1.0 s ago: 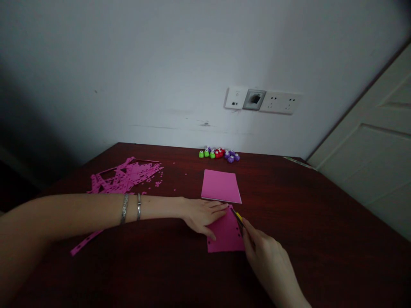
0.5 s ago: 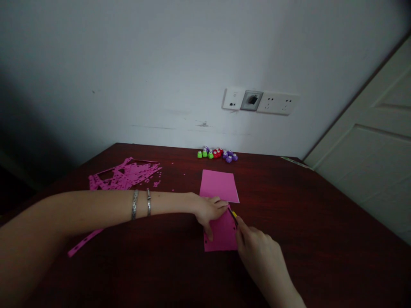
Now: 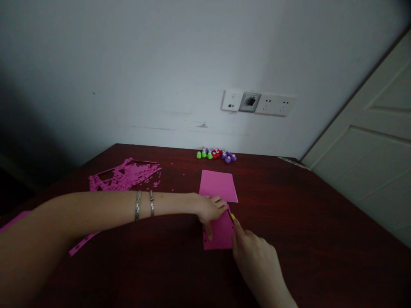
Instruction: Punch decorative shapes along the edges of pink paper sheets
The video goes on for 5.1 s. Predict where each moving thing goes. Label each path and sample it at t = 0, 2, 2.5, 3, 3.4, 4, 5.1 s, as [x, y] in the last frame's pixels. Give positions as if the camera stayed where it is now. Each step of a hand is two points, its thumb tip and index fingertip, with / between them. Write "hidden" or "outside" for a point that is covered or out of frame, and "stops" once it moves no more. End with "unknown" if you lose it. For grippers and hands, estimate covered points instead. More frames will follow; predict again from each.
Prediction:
yellow utility knife: [234, 221] hidden hidden hidden [257, 241] [249, 211] [156, 177]
left hand: [211, 237]/[231, 211] [212, 240]/[230, 209] [210, 237]/[231, 209] [198, 201]/[209, 205] [190, 232]/[207, 229] [211, 205]/[215, 206] [164, 171]/[158, 173]

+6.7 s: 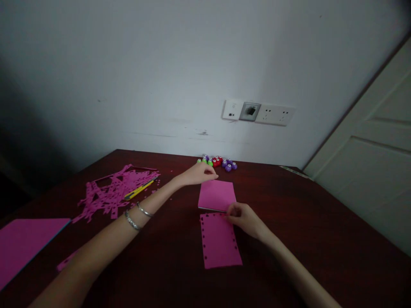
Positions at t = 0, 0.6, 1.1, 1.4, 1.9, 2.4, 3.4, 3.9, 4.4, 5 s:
pink paper with punched edges: [219, 240] [216, 205] [221, 196] [222, 196] [218, 191] [219, 187] [221, 213] [229, 206] [233, 199] [234, 202]
left hand: [217, 177]/[216, 180] [216, 191]/[206, 193] [219, 188]/[220, 188] [223, 195]/[221, 195] [219, 190]/[221, 184] [219, 195]/[217, 193] [216, 223]/[213, 218] [222, 193]/[216, 198] [222, 193]/[219, 197] [224, 196]/[219, 200]
right hand: [226, 217]/[230, 218] [235, 200]/[238, 196] [234, 199]/[233, 203] [236, 198]/[234, 203] [233, 202]/[229, 206] [234, 199]/[233, 206] [235, 202]/[233, 192] [237, 200]/[236, 190] [234, 201]/[232, 199] [234, 203]/[231, 202]

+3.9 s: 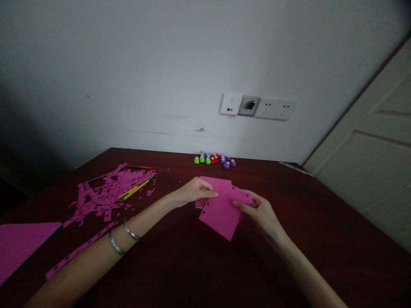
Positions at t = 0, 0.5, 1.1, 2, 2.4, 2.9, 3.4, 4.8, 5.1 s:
pink paper with punched edges: [225, 210] [230, 203] [231, 206] [234, 201] [228, 223] [223, 203] [227, 210] [220, 235] [224, 237]
left hand: [219, 196]/[213, 201] [219, 195]/[216, 199] [220, 199]/[216, 202] [219, 203]/[217, 205] [214, 186]/[216, 191] [217, 184]/[215, 187] [214, 194]/[223, 187] [219, 203]/[212, 211] [222, 205]/[214, 209]
right hand: [234, 202]/[234, 192] [232, 204]/[230, 200] [231, 206]/[229, 204] [234, 201]/[232, 200] [230, 215]/[227, 213] [237, 200]/[241, 194] [242, 201]/[242, 199] [218, 214]/[216, 218] [217, 215]/[215, 218]

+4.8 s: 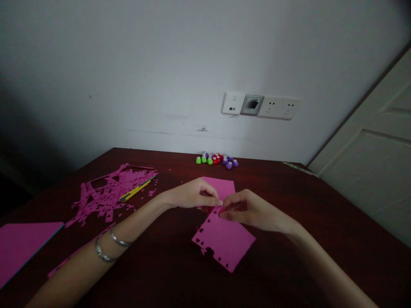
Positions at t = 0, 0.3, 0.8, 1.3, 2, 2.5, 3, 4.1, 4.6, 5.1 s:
pink paper with punched edges: [224, 239] [228, 240] [223, 231] [224, 231] [227, 225] [232, 234] [230, 235] [231, 233] [231, 237] [227, 234]
left hand: [223, 205]/[215, 213] [226, 208]/[218, 211] [227, 198]/[218, 206] [225, 197]/[217, 205] [227, 192]/[219, 200] [226, 198]/[216, 204] [231, 204]/[212, 208] [227, 200]/[220, 208] [231, 204]/[210, 209] [229, 201]/[219, 210]
right hand: [222, 217]/[220, 221] [220, 217]/[218, 221] [220, 212]/[215, 211] [220, 212]/[217, 213] [221, 216]/[216, 206] [222, 217]/[220, 219] [220, 221]/[220, 222] [220, 218]/[241, 224] [220, 222]/[225, 228] [216, 232]/[211, 230]

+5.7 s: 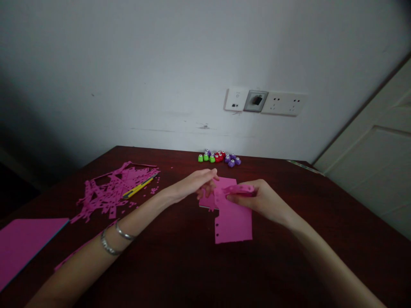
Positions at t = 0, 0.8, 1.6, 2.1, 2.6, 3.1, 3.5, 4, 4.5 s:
pink paper with punched edges: [232, 216] [233, 228] [239, 236] [234, 232] [227, 220] [227, 186] [210, 203] [208, 220] [209, 225]
torn pink paper strip: hidden [236, 195] [234, 192] [160, 153] hidden hidden hidden hidden hidden
left hand: [217, 171]/[219, 183] [229, 193]/[222, 202] [229, 191]/[222, 199] [160, 155]/[154, 161] [149, 162]/[140, 162] [212, 184]/[212, 190] [209, 183]/[211, 185] [215, 202]/[209, 206] [220, 205]/[214, 210]
right hand: [228, 199]/[228, 202] [225, 210]/[218, 206] [223, 212]/[223, 216] [222, 208]/[220, 212] [222, 196]/[221, 200] [242, 173]/[240, 173] [242, 175]/[240, 172] [220, 192]/[226, 207] [218, 194]/[226, 209]

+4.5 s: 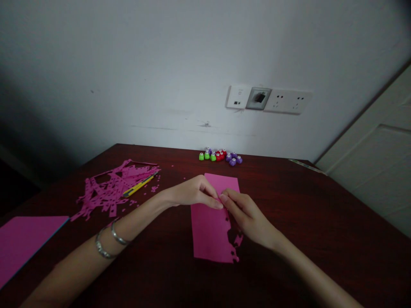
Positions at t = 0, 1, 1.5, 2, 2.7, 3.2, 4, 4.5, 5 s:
pink paper with punched edges: [211, 229] [208, 224] [212, 219] [218, 215] [214, 229] [213, 230] [221, 221] [216, 207] [212, 192]
left hand: [223, 209]/[216, 213] [224, 203]/[219, 209] [221, 202]/[220, 206] [223, 202]/[215, 205] [225, 218]/[212, 215] [226, 216]/[221, 219] [227, 205]/[225, 207] [217, 183]/[221, 187] [213, 174]/[214, 173]
right hand: [221, 197]/[228, 213] [223, 196]/[228, 210] [225, 193]/[227, 207] [227, 190]/[232, 203] [221, 199]/[227, 214] [221, 199]/[228, 215] [220, 183]/[220, 191] unknown

